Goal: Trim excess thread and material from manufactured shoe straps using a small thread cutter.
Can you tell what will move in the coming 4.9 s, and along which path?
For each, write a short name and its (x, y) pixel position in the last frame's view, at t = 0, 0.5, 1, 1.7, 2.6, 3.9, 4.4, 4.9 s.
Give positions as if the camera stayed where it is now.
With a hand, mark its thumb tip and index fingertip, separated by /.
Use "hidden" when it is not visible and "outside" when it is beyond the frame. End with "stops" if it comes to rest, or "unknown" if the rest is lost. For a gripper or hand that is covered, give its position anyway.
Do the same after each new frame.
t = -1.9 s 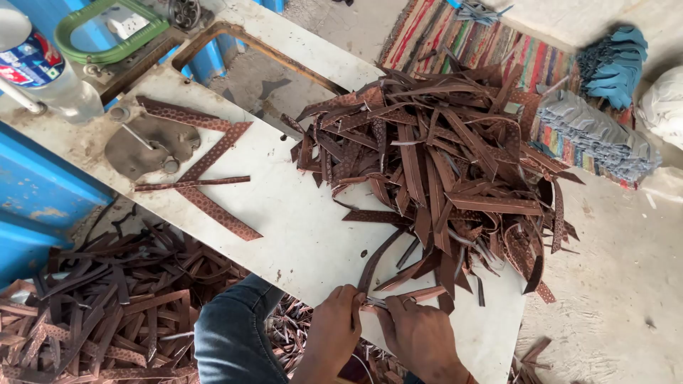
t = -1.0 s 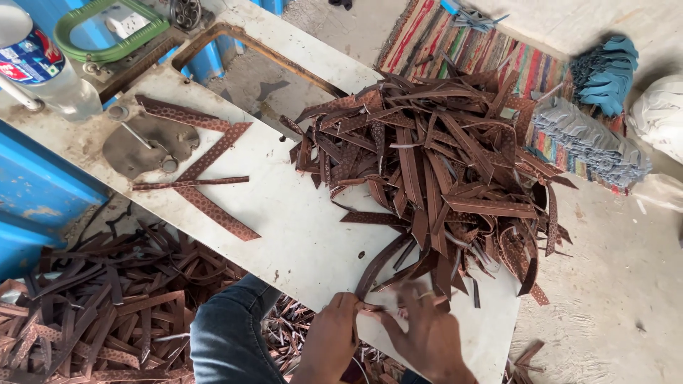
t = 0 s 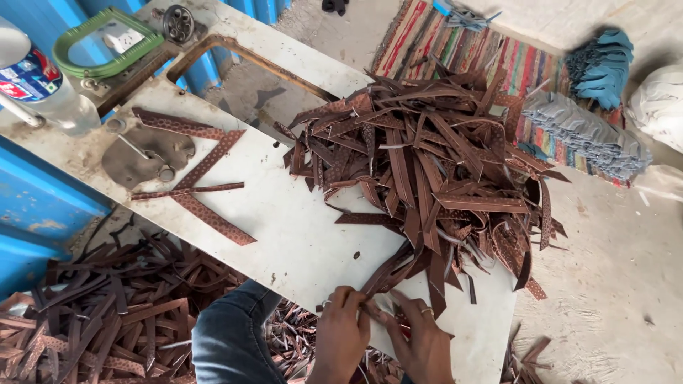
small red-handled thread cutter: (397, 318) (378, 311) (374, 309) (376, 309) (373, 308) hidden (494, 208) (409, 305)
brown leather shoe strap: hidden hidden hidden hidden hidden hidden (482, 202) (369, 290)
left hand: (363, 311)/(360, 299) (360, 306)/(358, 303) (353, 301)/(351, 303) (349, 300)/(349, 301) (347, 306)/(346, 304) unknown
right hand: (388, 316)/(395, 293) (384, 320)/(383, 305) (384, 315)/(380, 302) (378, 318)/(376, 298) (370, 314)/(376, 296) unknown

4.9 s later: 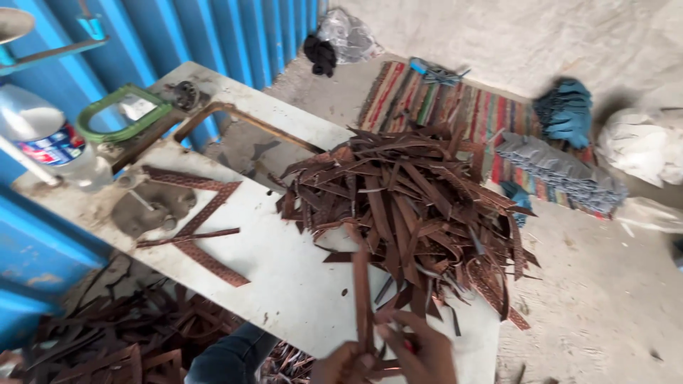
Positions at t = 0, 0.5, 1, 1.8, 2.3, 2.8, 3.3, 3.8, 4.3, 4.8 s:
small red-handled thread cutter: (401, 337) (383, 342) (352, 348) (356, 352) (369, 349) (361, 341) (362, 340) (374, 353) (374, 348) (368, 340)
brown leather shoe strap: (365, 325) (335, 320) (339, 329) (343, 330) (344, 331) (346, 330) (346, 329) (346, 331) stops
left hand: (371, 354)/(372, 357) (329, 335)/(331, 328) (344, 350)/(339, 330) (343, 360)/(339, 329) (341, 344)/(340, 337) (341, 346)/(339, 340) (344, 339)/(343, 340) (344, 340)/(343, 340) (346, 343)/(344, 340) (349, 346)/(345, 343)
right hand: (384, 329)/(384, 315) (367, 347)/(380, 328) (348, 348)/(349, 333) (348, 353)/(353, 340) (363, 353)/(378, 350) (361, 349)/(381, 352) (362, 349)/(381, 353) (364, 359)/(376, 349) (368, 355)/(382, 353) (366, 346)/(384, 349)

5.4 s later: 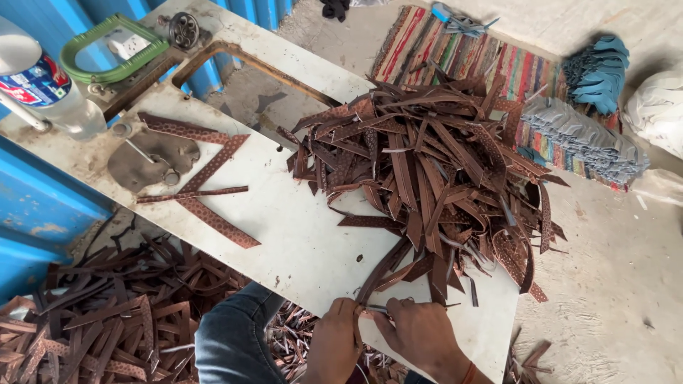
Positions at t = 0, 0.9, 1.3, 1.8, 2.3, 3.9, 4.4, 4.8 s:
small red-handled thread cutter: (378, 309) (379, 314) (378, 310) (375, 309) (372, 314) (415, 357) (435, 197) (437, 201)
left hand: (357, 315)/(354, 311) (358, 317)/(356, 312) (350, 308)/(352, 307) (356, 332)/(359, 312) (346, 312)/(349, 308) unknown
right hand: (375, 315)/(395, 318) (379, 322)/(397, 320) (379, 319)/(399, 321) (372, 313)/(395, 320) (372, 322)/(392, 322) (400, 359)/(395, 338) (423, 202)/(434, 191) (414, 214)/(433, 200)

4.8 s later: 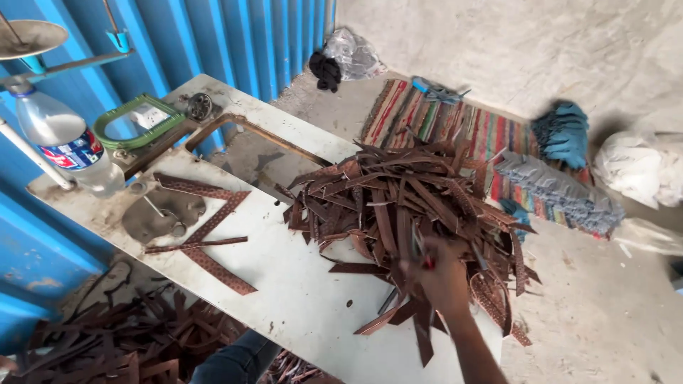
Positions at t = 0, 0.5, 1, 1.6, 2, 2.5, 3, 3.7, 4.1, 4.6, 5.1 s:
small red-handled thread cutter: (424, 254) (386, 366) (361, 349) (381, 369) (369, 366) (363, 360) (361, 357) (364, 357) (360, 356) (359, 354) (363, 361)
brown leather shoe strap: (406, 267) (353, 355) (330, 343) (338, 346) (342, 350) (343, 350) (344, 351) (343, 350) stops
right hand: (404, 267)/(421, 253) (369, 370)/(380, 361) (365, 355)/(351, 331) (366, 364)/(374, 363) (363, 370)/(380, 369) (360, 364)/(380, 367) (357, 364)/(380, 369) (360, 362)/(377, 361) (358, 361)/(376, 366) (357, 360)/(376, 363) (361, 367)/(378, 368)

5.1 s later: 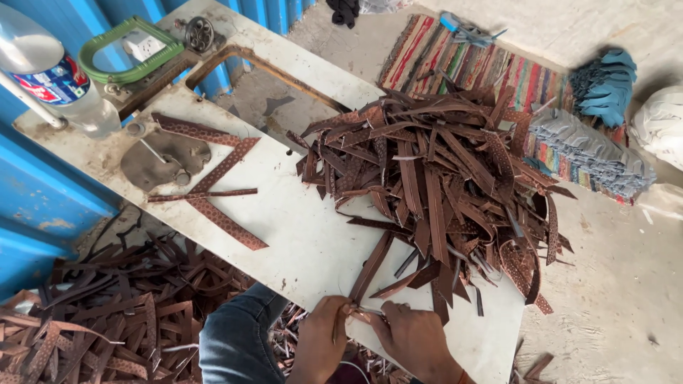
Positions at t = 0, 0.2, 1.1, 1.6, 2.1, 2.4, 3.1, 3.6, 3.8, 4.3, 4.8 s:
small red-handled thread cutter: (375, 313) (370, 310) (375, 313) (368, 307) (370, 309) (365, 309) (361, 303) stops
left hand: (343, 308)/(347, 302) (344, 305)/(347, 303) (360, 305)/(352, 303) (347, 305)/(347, 305) (342, 304)/(344, 302) (343, 299)/(346, 301) (337, 308)/(338, 304) (333, 303)/(335, 297) stops
right hand: (372, 318)/(390, 319) (369, 319)/(390, 320) (373, 325)/(391, 324) (363, 313)/(386, 316) (369, 315)/(387, 315) (364, 317)/(387, 324) (355, 312)/(382, 314) stops

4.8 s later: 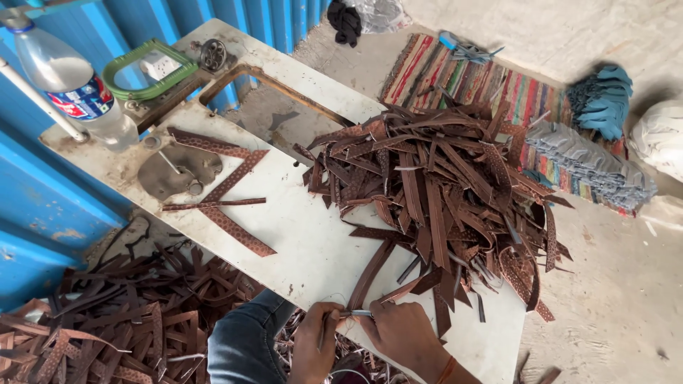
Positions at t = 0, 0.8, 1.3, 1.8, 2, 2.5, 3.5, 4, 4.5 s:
small red-handled thread cutter: (362, 313) (402, 349) (435, 230) (389, 338) (411, 339) (406, 322) (375, 317) (370, 313) (371, 311)
brown leather shoe strap: hidden hidden (452, 216) (330, 297) (347, 293) (346, 302) (353, 305) stops
right hand: (363, 318)/(381, 322) (380, 342)/(384, 339) (429, 240)/(454, 228) (394, 338)/(390, 331) (406, 331)/(403, 323) (395, 329)/(394, 301) (373, 324)/(389, 319) (374, 322)/(389, 319) (372, 319)/(387, 320)

